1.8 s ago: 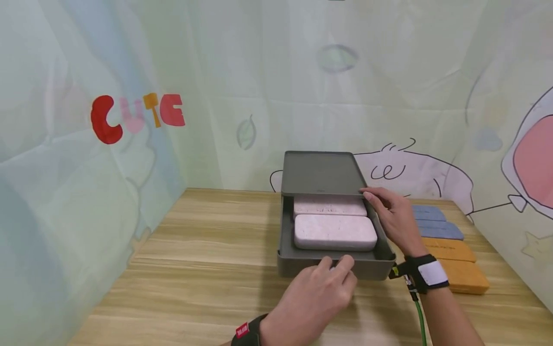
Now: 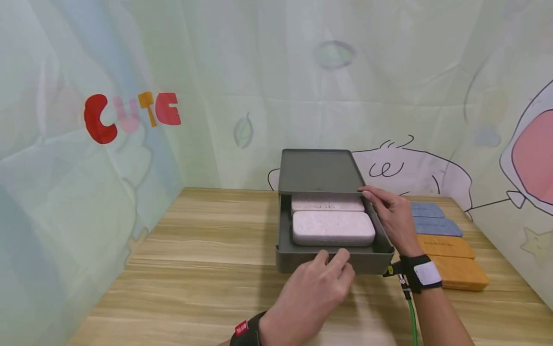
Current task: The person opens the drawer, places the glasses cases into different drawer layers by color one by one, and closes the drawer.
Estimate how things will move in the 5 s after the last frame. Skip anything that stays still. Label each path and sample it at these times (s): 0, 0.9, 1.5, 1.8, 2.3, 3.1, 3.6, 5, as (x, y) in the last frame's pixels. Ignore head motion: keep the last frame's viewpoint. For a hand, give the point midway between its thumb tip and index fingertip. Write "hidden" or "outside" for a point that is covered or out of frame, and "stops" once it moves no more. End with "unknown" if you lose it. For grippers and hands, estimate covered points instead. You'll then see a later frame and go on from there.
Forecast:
dark gray drawer with white knob: (334, 259) (332, 251) (331, 245) (330, 240) (329, 235) (327, 228) (326, 223) (322, 212)
left hand: (328, 270) (325, 262) (325, 256) (322, 251) (321, 245) (321, 236) (320, 232) (317, 218)

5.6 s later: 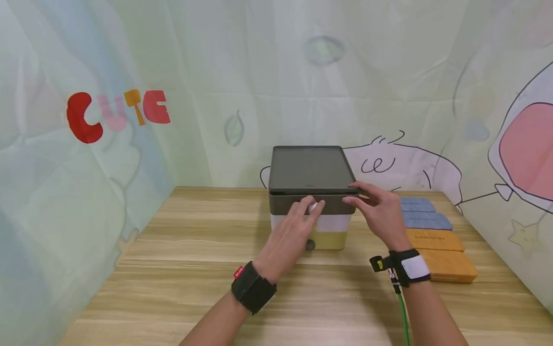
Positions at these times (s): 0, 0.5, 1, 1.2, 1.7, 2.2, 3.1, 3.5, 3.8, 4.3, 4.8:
left hand: (303, 213) (302, 211) (303, 212) (304, 213) (306, 229) (303, 230) (303, 228) (303, 229) (304, 230) (303, 234) (304, 240)

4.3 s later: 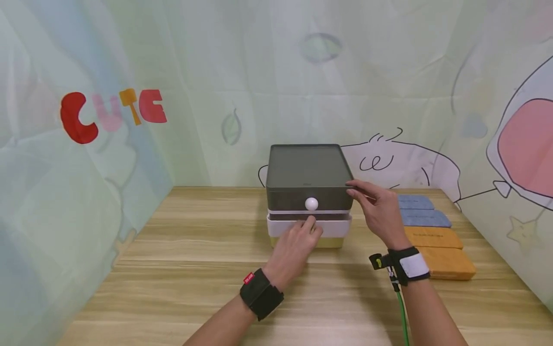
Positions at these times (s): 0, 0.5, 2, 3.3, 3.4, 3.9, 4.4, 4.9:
white drawer: (309, 226) (309, 229) (311, 235) (313, 241) (313, 242) (314, 246) (316, 251) (317, 256)
left hand: (301, 233) (302, 239) (302, 251) (307, 261) (308, 262) (313, 271) (318, 281) (319, 288)
right hand: (337, 187) (337, 187) (338, 184) (392, 236) (397, 243) (414, 260) stops

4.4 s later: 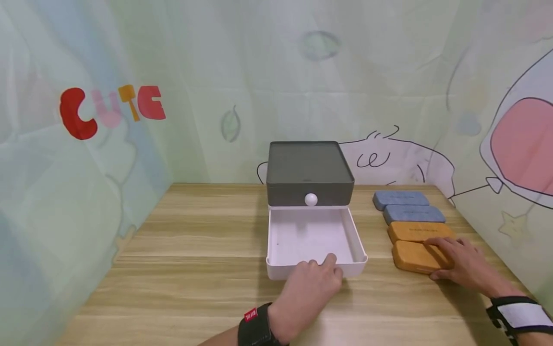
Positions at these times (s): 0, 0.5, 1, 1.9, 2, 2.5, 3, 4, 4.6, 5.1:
orange glasses case: (429, 257) (430, 258) (425, 245) (404, 232) (399, 230) (367, 223) (338, 223) (313, 229) stops
left hand: (317, 275) (319, 281) (317, 286) (317, 290) (317, 289) (319, 289) stops
right hand: (413, 258) (410, 257) (409, 247) (390, 234) (385, 233) (353, 227) (327, 226) (301, 234) (300, 235) (307, 234)

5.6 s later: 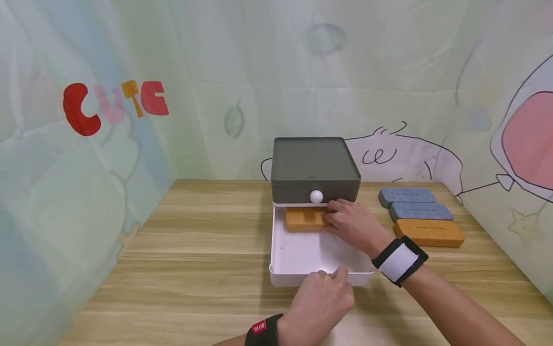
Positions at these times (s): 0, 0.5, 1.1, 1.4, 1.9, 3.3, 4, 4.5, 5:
orange glasses case: (429, 233) (429, 233) (429, 233) (429, 233) (427, 233) (430, 238) (429, 234) (421, 228) (409, 228)
right hand: (313, 224) (315, 223) (381, 206) (394, 211) (401, 230) (409, 237) (409, 232) (403, 226) (390, 225)

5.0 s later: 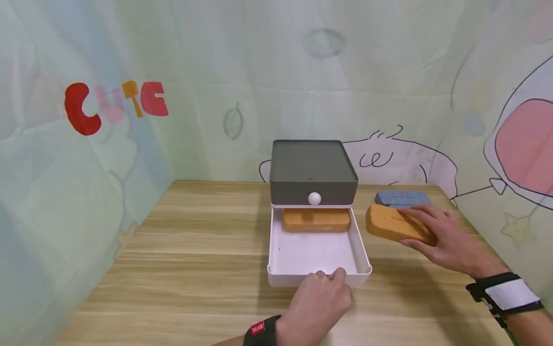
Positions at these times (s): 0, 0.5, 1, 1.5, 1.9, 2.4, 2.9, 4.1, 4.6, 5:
orange glasses case: (404, 226) (376, 228) (342, 231) (326, 232) (322, 233) (319, 235) (320, 239) stops
right hand: (387, 227) (361, 230) (329, 236) (314, 238) (308, 239) (303, 239) (302, 242) (340, 190) stops

